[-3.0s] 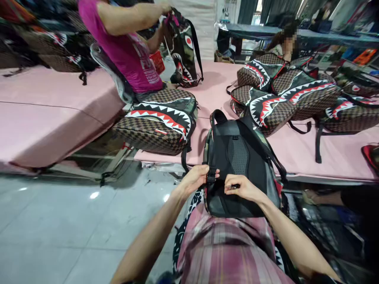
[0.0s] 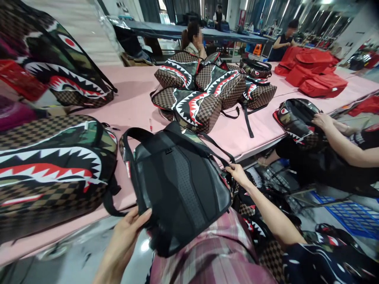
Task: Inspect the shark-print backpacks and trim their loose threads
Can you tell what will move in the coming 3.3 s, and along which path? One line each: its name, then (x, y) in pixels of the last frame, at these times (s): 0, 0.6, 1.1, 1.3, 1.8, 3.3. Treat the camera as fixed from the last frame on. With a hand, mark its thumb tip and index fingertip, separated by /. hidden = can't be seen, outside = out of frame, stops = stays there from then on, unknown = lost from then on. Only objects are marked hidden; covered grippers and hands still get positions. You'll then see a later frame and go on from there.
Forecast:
checkered shark-print backpack with black back panel: (178, 188) (170, 174) (167, 174) (163, 176) (165, 177) (161, 179)
small metal thread snips: hidden (231, 152) (227, 162) (224, 155) (228, 157) (225, 172)
left hand: (152, 210)/(150, 204) (109, 167)/(103, 171) (129, 193)/(116, 187) (178, 178)/(181, 172) (214, 175)/(214, 165) (87, 203)/(105, 193)
right hand: (226, 166)/(226, 168) (222, 154)/(217, 157) (218, 164)/(215, 166) (214, 159)/(210, 160) (217, 156)/(215, 158) (215, 176)/(217, 175)

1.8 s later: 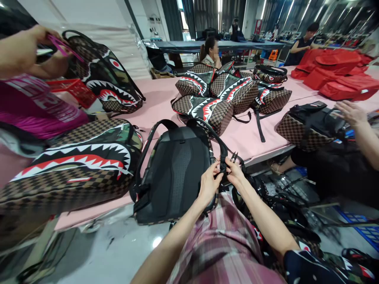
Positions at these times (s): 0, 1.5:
small metal thread snips: (234, 158) (231, 173)
left hand: (220, 174)/(220, 165) (117, 187)/(130, 182)
right hand: (224, 157)/(221, 159) (221, 176)/(223, 175)

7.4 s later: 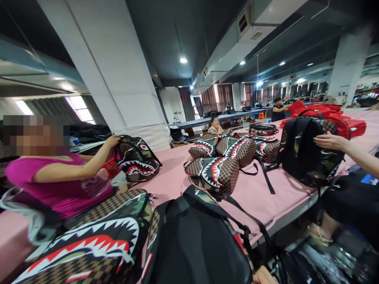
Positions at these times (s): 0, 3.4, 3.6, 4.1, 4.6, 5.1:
checkered shark-print backpack with black back panel: hidden hidden hidden hidden (197, 209) (205, 243)

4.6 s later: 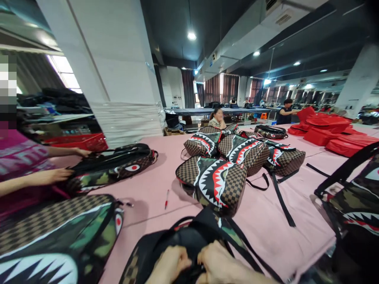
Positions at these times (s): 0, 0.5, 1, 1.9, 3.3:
checkered shark-print backpack with black back panel: (187, 251) outside outside outside outside
right hand: outside/(198, 273) outside outside outside (203, 280)/(203, 267)

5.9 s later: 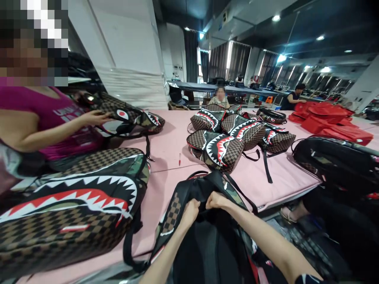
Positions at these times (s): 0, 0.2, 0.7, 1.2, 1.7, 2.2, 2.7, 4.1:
checkered shark-print backpack with black back panel: (204, 235) (206, 236) (207, 236) (207, 236) (209, 237) (204, 247) (201, 238) (204, 234)
small metal thread snips: hidden hidden hidden hidden (209, 197) (209, 198) (203, 201) (233, 210)
left hand: (197, 202)/(200, 207) (203, 217)/(201, 228) (197, 214)/(202, 206) (196, 223)/(204, 216) (197, 224)/(203, 216) (197, 227)/(203, 216) (197, 228)/(202, 216) (189, 228)/(196, 215)
right hand: (208, 208)/(207, 208) (209, 203)/(207, 203) (209, 201)/(207, 199) (209, 202)/(206, 199) (211, 198)/(208, 197) (212, 197)/(210, 198) (206, 200)/(204, 201) (232, 210)/(230, 197)

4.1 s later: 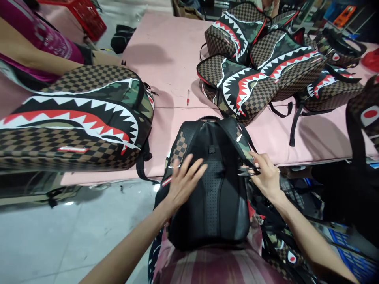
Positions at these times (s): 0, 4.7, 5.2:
checkered shark-print backpack with black back panel: (210, 183) (279, 70) (279, 70)
small metal thread snips: (247, 170) (260, 162) (268, 154)
right hand: (246, 169)/(247, 156) (259, 163)/(257, 159) (271, 159)/(271, 151)

